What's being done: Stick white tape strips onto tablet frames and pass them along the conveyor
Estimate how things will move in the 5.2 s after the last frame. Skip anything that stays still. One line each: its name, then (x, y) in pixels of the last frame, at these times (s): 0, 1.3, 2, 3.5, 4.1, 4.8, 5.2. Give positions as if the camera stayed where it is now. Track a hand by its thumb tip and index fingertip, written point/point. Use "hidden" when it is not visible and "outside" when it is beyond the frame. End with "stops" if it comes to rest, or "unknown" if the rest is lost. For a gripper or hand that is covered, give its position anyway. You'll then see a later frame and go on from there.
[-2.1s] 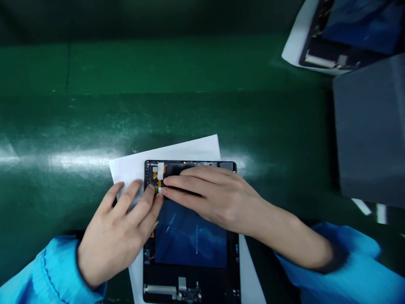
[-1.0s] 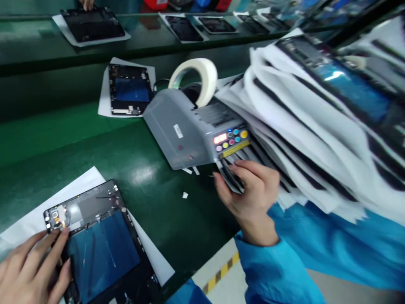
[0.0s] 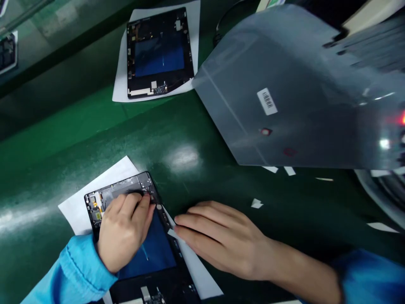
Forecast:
white tape strip: (173, 234) (161, 242) (161, 243) (160, 242) (158, 227) stops
left hand: (151, 207)/(150, 197) (142, 208)/(145, 198) (147, 201)/(147, 201) (145, 204)/(153, 198) (147, 210)/(154, 202) (149, 217)/(151, 201) (150, 218)/(149, 202)
right hand: (188, 235)/(177, 233) (164, 236)/(162, 223) (165, 240)/(156, 222) (164, 238)/(152, 218) (157, 218)/(151, 192) (158, 217)/(151, 194) (160, 214)/(153, 197)

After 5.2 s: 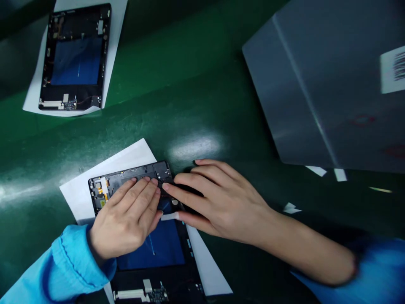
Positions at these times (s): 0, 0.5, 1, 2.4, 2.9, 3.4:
black tablet frame on white sheet: (144, 235) (145, 234) (147, 236) (144, 232) (144, 232) (125, 234)
black tablet frame on white sheet: (76, 58) (76, 58) (76, 58) (33, 97) (29, 99) (200, 227)
white tape strip: (169, 217) (166, 184) (163, 183) (157, 188) (157, 188) hidden
left hand: (161, 210)/(162, 191) (161, 210)/(162, 191) (160, 210)/(163, 192) outside outside/(9, 135) (95, 248)/(93, 227)
right hand: (175, 207)/(166, 187) (171, 190)/(165, 184) (169, 196)/(161, 189) unknown

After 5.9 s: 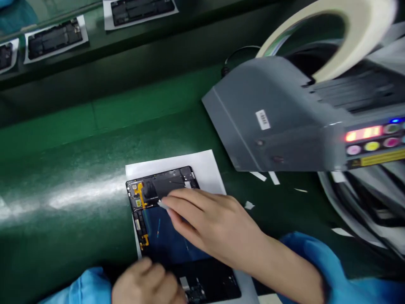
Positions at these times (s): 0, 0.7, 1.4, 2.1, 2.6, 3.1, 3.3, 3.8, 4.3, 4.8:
black tablet frame on white sheet: (177, 235) (156, 216) (158, 219) (174, 229) (179, 226) (181, 231) (179, 229) (171, 223) stops
white tape strip: (162, 204) (137, 184) (135, 182) (141, 184) stops
white tape strip: hidden hidden hidden (328, 176) (350, 164) (210, 233) (167, 228) (151, 219) (156, 240) (151, 233)
left hand: (183, 276)/(170, 270) (140, 203)/(142, 192) (140, 201)/(141, 190) (136, 200)/(137, 186) (133, 195)/(138, 182) (142, 217)/(145, 206) (145, 220)/(148, 210) (147, 223)/(150, 211) (147, 222)/(150, 211) (148, 227)/(151, 213)
right hand: (172, 205)/(164, 203) (149, 191)/(144, 188) (148, 194)/(141, 184) (284, 237)/(266, 236) (338, 175)/(370, 154) (212, 234)/(197, 223) (170, 221)/(161, 205) (155, 212)/(148, 195) (162, 233)/(154, 213) (156, 226)/(149, 204)

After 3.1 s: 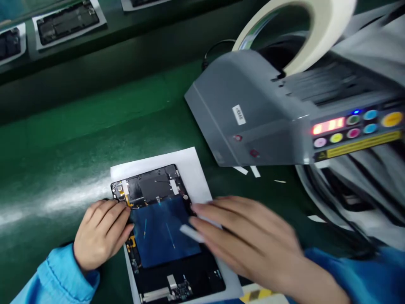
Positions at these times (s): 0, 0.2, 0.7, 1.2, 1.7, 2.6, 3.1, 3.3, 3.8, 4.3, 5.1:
black tablet frame on white sheet: (165, 232) (163, 232) (157, 228) (158, 229) (157, 228) (155, 228) (155, 229) (155, 229) (156, 231) (159, 232) (161, 229)
white tape strip: (191, 233) (150, 231) (135, 223) (140, 244) (135, 237) (127, 207) (128, 207) (128, 207) (130, 207) (136, 203) (137, 196)
left hand: (128, 220)/(131, 210) (131, 223)/(134, 213) (133, 226)/(136, 214) (133, 225)/(136, 214) (134, 231)/(137, 215) (133, 230)/(137, 213) (133, 230)/(137, 212) (133, 230)/(137, 211) (134, 227)/(136, 211) (131, 224)/(134, 205) (125, 218)/(133, 200)
right hand: (194, 233)/(180, 223) (154, 223)/(146, 207) (140, 215)/(134, 197) (147, 236)/(140, 215) (141, 229)/(135, 206) (141, 205)/(133, 208) (141, 205)/(135, 207) (142, 205)/(135, 207) (146, 205)/(136, 207) (166, 207)/(152, 207) (345, 171)/(352, 172)

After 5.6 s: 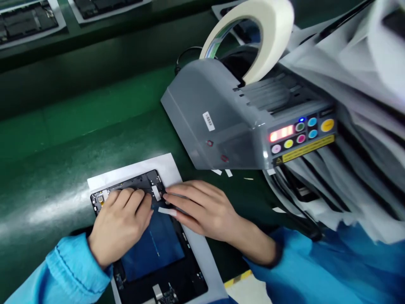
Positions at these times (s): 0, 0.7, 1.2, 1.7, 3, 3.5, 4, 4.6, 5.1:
black tablet frame on white sheet: (147, 243) (152, 256) (91, 255) (16, 245) stops
black tablet frame on white sheet: outside outside outside outside hidden (145, 253) (153, 255) (144, 244) (144, 244)
white tape strip: (106, 195) (106, 195) (40, 215) hidden hidden outside stops
white tape strip: (117, 215) (115, 222) (53, 227) hidden hidden outside stops
white tape strip: (167, 211) (166, 216) (173, 215) hidden hidden (278, 280) (128, 222) (111, 203) (110, 204)
left hand: (153, 208)/(152, 197) (94, 190)/(97, 196) (36, 226)/(46, 210) unknown
right hand: (171, 207)/(164, 198) (171, 212)/(164, 206) (179, 211)/(169, 207) unknown

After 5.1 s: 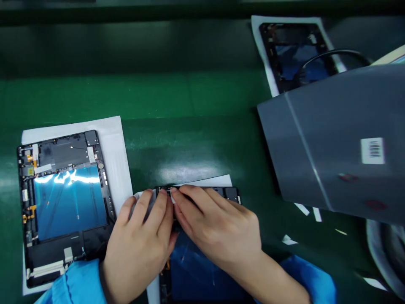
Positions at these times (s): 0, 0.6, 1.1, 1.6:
white tape strip: outside outside outside (277, 293)
left hand: (177, 227)/(172, 200) (171, 223)/(172, 197) (173, 245)/(178, 217) (175, 262)/(172, 237)
right hand: (181, 198)/(173, 191) (201, 237)/(179, 217) outside (307, 287)/(289, 278)

